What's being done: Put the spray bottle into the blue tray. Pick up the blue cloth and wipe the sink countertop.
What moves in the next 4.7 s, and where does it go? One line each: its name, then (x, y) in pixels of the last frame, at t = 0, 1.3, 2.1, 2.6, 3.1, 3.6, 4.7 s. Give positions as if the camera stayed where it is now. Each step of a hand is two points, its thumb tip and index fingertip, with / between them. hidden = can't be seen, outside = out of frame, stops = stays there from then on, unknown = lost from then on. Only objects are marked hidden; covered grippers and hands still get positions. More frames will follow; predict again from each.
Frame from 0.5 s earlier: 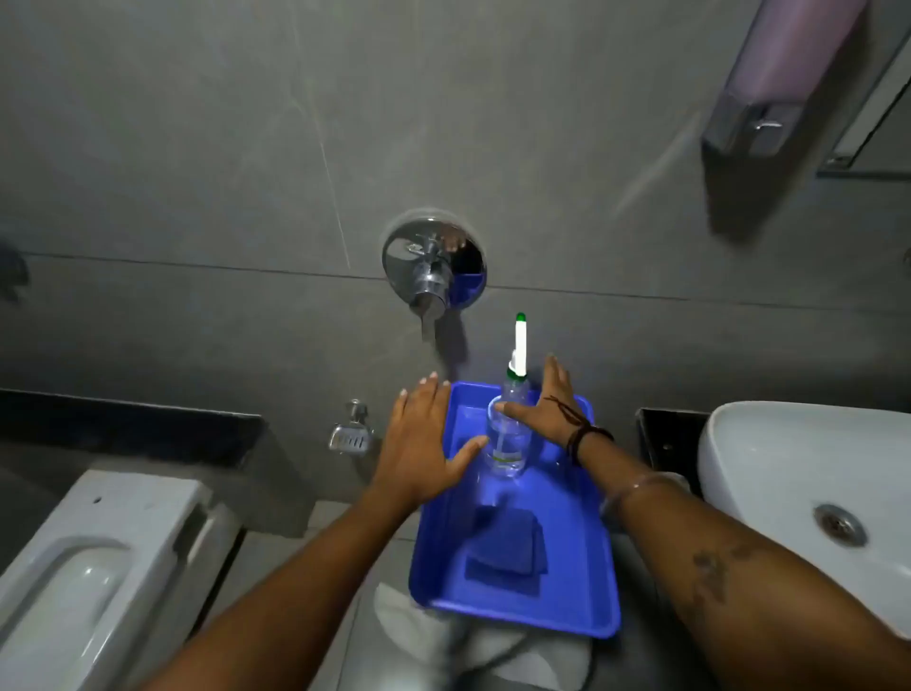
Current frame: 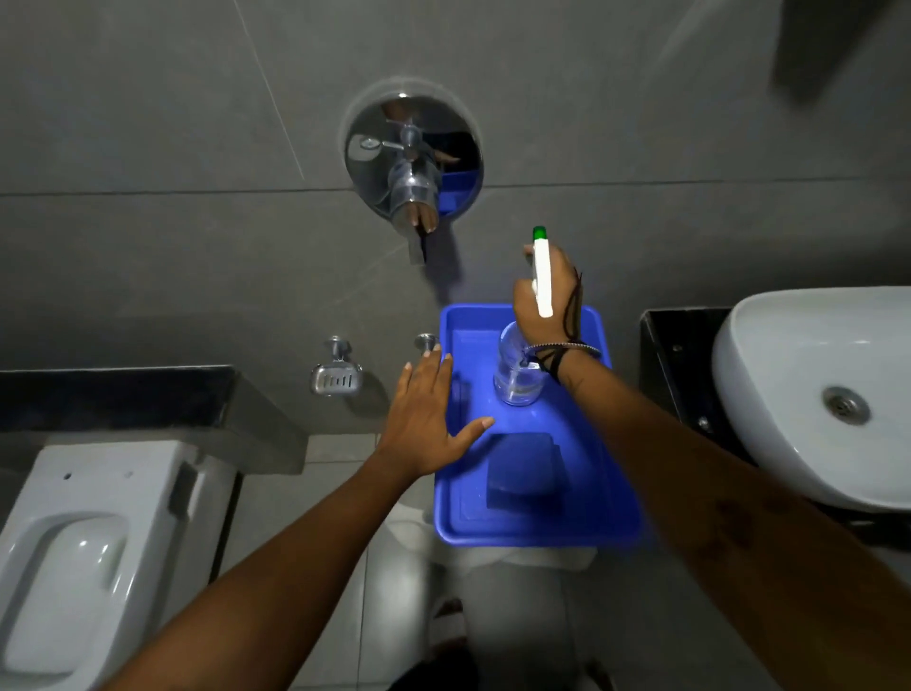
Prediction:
clear spray bottle with white and green trigger: (527, 336) (614, 629) (520, 333) stops
folded blue cloth: (522, 466) (522, 466) (522, 466) (522, 466) (522, 468) (564, 470) (756, 536)
left hand: (490, 426)/(447, 361) (510, 538)/(455, 435) (509, 539)/(453, 433) (512, 486)/(490, 440) (509, 470)/(496, 472) (571, 474)/(584, 464) (847, 651)/(804, 548)
right hand: (537, 287)/(536, 259) (542, 499)/(551, 515) (531, 287)/(530, 261) (510, 345)/(549, 318) (527, 474)/(554, 469) (597, 477)/(629, 496) (869, 441)/(883, 435)

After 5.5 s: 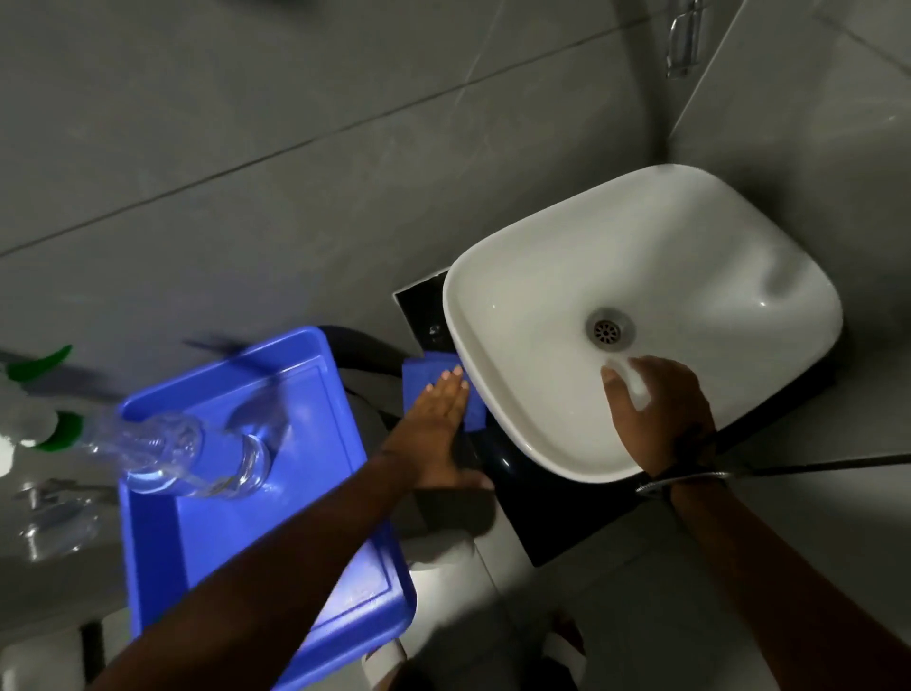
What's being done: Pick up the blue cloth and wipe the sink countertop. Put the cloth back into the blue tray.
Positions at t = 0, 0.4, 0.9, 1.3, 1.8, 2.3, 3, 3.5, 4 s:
folded blue cloth: (440, 390) (418, 299) (503, 479) (543, 522) (568, 514) (788, 383) (574, 528) outside (260, 595)
left hand: (487, 484)/(462, 383) (461, 394)/(449, 294) (592, 588)/(528, 464) (574, 541)/(521, 480) (606, 430)/(521, 359) (610, 426)/(517, 357) (590, 504)/(511, 417) (315, 648)/(330, 636) (251, 587)/(223, 564)
right hand: (608, 369)/(624, 375) (606, 371)/(633, 368) (606, 370)/(623, 367) (607, 525)/(616, 489) (525, 565)/(549, 484) (735, 395)/(786, 348) (542, 588)/(549, 530) (338, 664)/(306, 620) (298, 569)/(318, 544)

